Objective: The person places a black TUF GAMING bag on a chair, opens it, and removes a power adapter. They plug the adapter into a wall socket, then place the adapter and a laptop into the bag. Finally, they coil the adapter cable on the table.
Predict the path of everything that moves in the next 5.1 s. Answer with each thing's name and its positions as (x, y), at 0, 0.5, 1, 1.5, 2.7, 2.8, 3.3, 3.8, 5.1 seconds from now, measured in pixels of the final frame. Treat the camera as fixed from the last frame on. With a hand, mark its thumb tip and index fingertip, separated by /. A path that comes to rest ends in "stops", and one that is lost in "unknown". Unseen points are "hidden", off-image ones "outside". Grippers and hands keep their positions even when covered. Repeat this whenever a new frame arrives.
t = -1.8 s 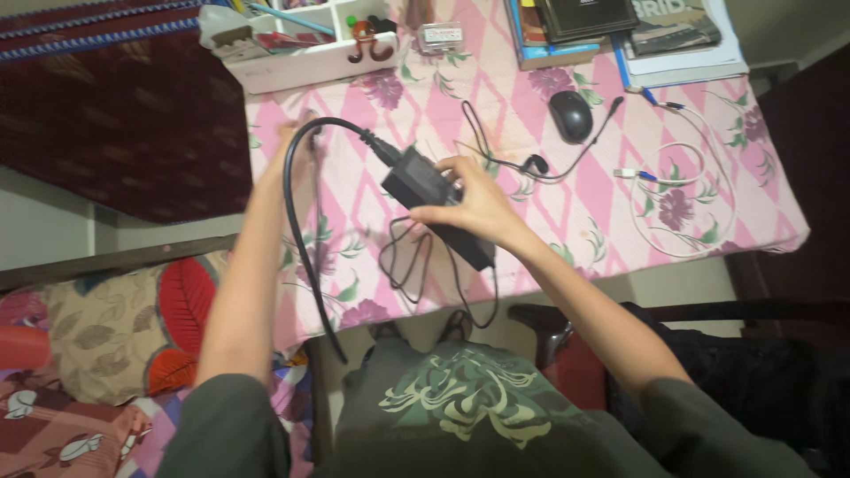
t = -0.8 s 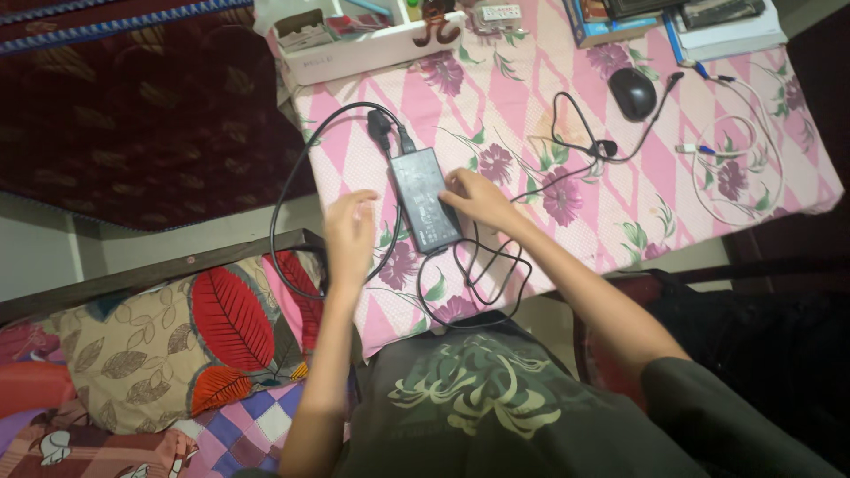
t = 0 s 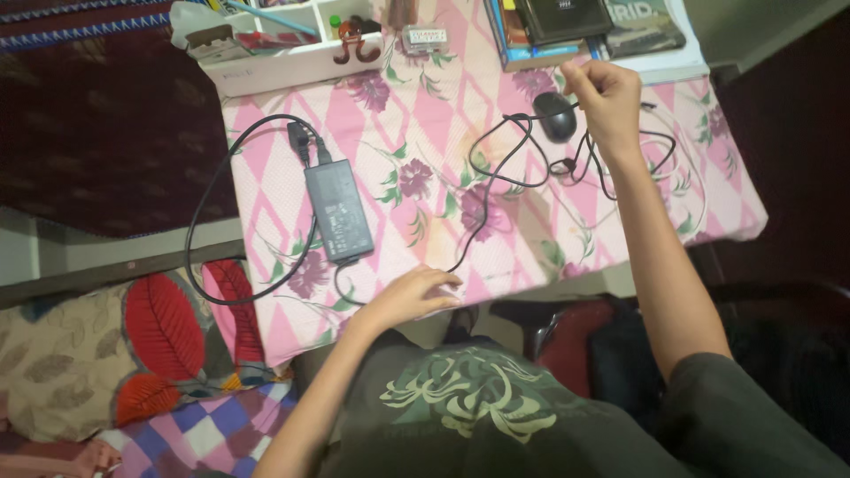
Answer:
black power adapter with cable: (340, 210) (392, 216) (365, 191) (363, 192) (364, 215) (366, 215) (379, 211) (370, 209) (370, 201)
left hand: (454, 301)/(453, 282) (475, 184)/(461, 160) (423, 167)/(429, 164) (407, 169)/(422, 181) (425, 180)/(433, 188) (439, 190)/(445, 198) (468, 212)/(464, 223) (424, 156)/(423, 169) (420, 173)/(434, 191)
right hand: (568, 68)/(571, 95) (548, 174)/(544, 164) (478, 274)/(474, 260) (486, 197)/(463, 189) (477, 212)/(466, 211) (490, 196)/(476, 195) (517, 172)/(512, 167) (505, 242)/(488, 236) (464, 272)/(470, 267)

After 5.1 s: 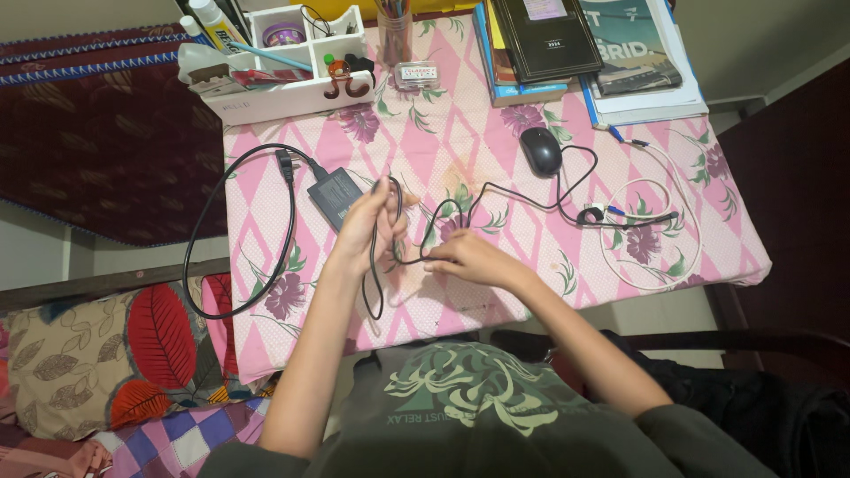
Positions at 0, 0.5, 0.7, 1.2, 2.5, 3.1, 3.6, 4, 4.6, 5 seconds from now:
left hand: (384, 175)/(397, 192) (431, 228)/(430, 236) (435, 225)/(447, 230) (422, 208)/(432, 216) (401, 209)/(414, 207) (433, 244)/(433, 249) (420, 256)/(439, 247) (456, 290)/(460, 271) (405, 174)/(416, 171) (392, 121)/(416, 117)
right hand: (427, 270)/(435, 267) (467, 217)/(458, 216) (440, 210)/(442, 192) (441, 201)/(441, 208) (497, 204)/(470, 193) (442, 226)/(438, 226) (495, 123)/(491, 147) (524, 104)/(518, 132) (500, 153)/(499, 155) (438, 217)/(431, 204)

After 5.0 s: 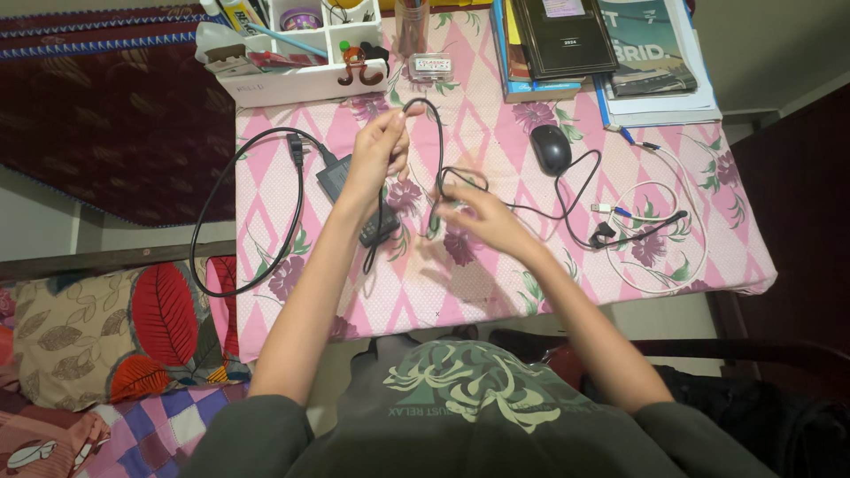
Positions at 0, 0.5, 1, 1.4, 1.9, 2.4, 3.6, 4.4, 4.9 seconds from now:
black power adapter with cable: (341, 183) (347, 193) (354, 201) (347, 197) (349, 195) (355, 193) (353, 204) (359, 207) (366, 206)
left hand: (402, 112)/(425, 109) (428, 170)/(437, 152) (382, 148)/(397, 134) (437, 186)/(453, 178) (437, 170)/(453, 169) (292, 133)/(299, 124) (330, 143)/(335, 134) (344, 156)/(343, 143) (356, 154)/(362, 140)
right hand: (443, 213)/(437, 199) (423, 223)/(422, 236) (468, 212)/(467, 207) (480, 137)/(468, 137) (429, 219)/(420, 214) (482, 229)/(483, 224) (520, 216)/(519, 206) (654, 215)/(642, 225) (572, 167)/(564, 173)

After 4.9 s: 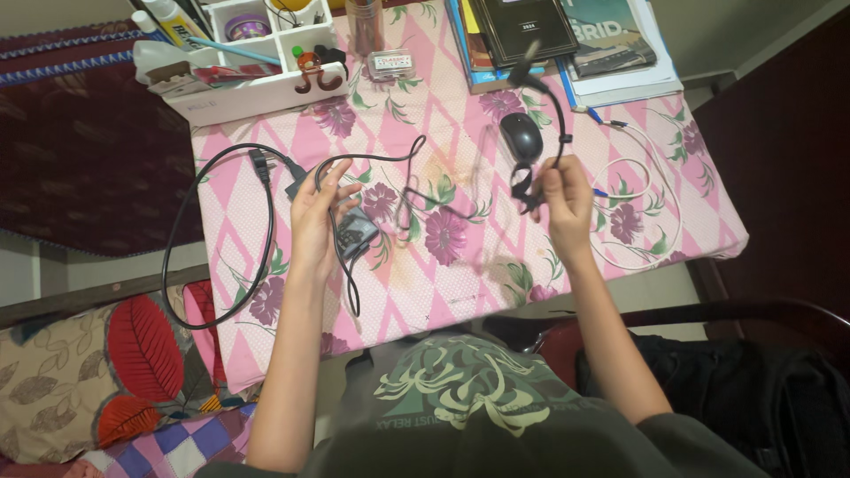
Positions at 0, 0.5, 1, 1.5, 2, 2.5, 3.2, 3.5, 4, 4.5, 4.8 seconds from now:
black power adapter with cable: (348, 228) (345, 224) (325, 206) (321, 211) (322, 206) (336, 214) (326, 217) (327, 215) (326, 210) (341, 217) (324, 206)
left hand: (332, 177)/(337, 162) (342, 186)/(347, 167) (365, 198)/(370, 173) (387, 205)/(358, 156) (375, 196)/(353, 150) (360, 198)/(339, 152) (399, 200)/(418, 178) (368, 190)/(419, 194) (380, 197)/(405, 204) (300, 175)/(315, 215) (324, 177)/(345, 214)
right hand: (550, 170)/(542, 176) (503, 171)/(517, 146) (431, 175)/(420, 188) (433, 165)/(421, 180) (392, 254)/(385, 236) (412, 232)/(416, 254) (470, 138)/(465, 146) (489, 124)/(478, 131) (481, 144)/(462, 166) (459, 227)/(448, 193) (441, 229)/(452, 229)

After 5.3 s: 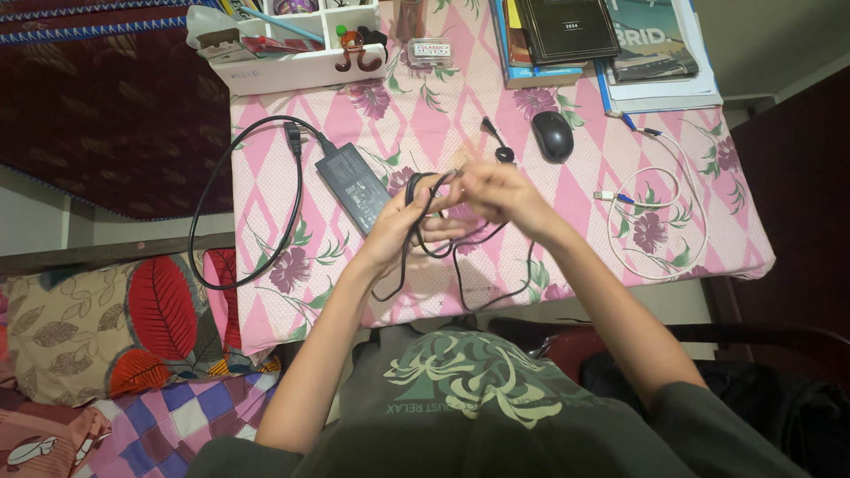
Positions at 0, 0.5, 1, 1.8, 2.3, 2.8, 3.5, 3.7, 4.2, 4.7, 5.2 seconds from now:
black power adapter with cable: (355, 187) (355, 185) (370, 188) (356, 185) (363, 185) (345, 184) (342, 171) (345, 168) (355, 183) (348, 182) (343, 180)
left hand: (423, 189)/(452, 182) (413, 182)/(424, 223) (349, 132)/(351, 95) (423, 198)/(429, 253) (329, 155)/(365, 172) (339, 158)/(380, 144) (340, 168)/(380, 180) (341, 170)/(377, 188) (340, 145)/(373, 135) (437, 192)/(455, 187) (398, 163)/(420, 176)
right hand: (468, 177)/(459, 200) (490, 145)/(483, 147) (439, 247)/(439, 230) (475, 156)/(491, 153) (454, 256)/(452, 229) (519, 180)/(522, 185) (382, 199)/(380, 157) (373, 202)/(386, 190) (424, 226)/(433, 232) (417, 284)/(425, 281) (564, 115)/(524, 137)

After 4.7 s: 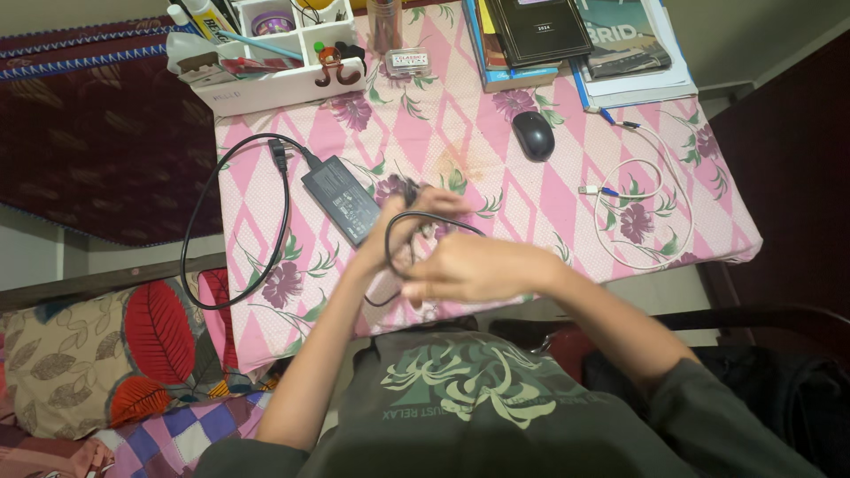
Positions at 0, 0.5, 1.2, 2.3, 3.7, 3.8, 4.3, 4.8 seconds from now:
left hand: (430, 205)/(447, 198) (390, 179)/(412, 190) (340, 178)/(364, 211) (327, 169)/(349, 203) (337, 166)/(356, 203) (342, 167)/(359, 205) (333, 154)/(362, 180) (421, 177)/(449, 184)
right hand: (414, 294)/(422, 292) (546, 125)/(510, 148) (486, 243)/(458, 239) (446, 199)/(447, 194) (423, 234)/(421, 200) (403, 241)/(402, 196) (428, 239)/(432, 239) (427, 277)/(441, 286)

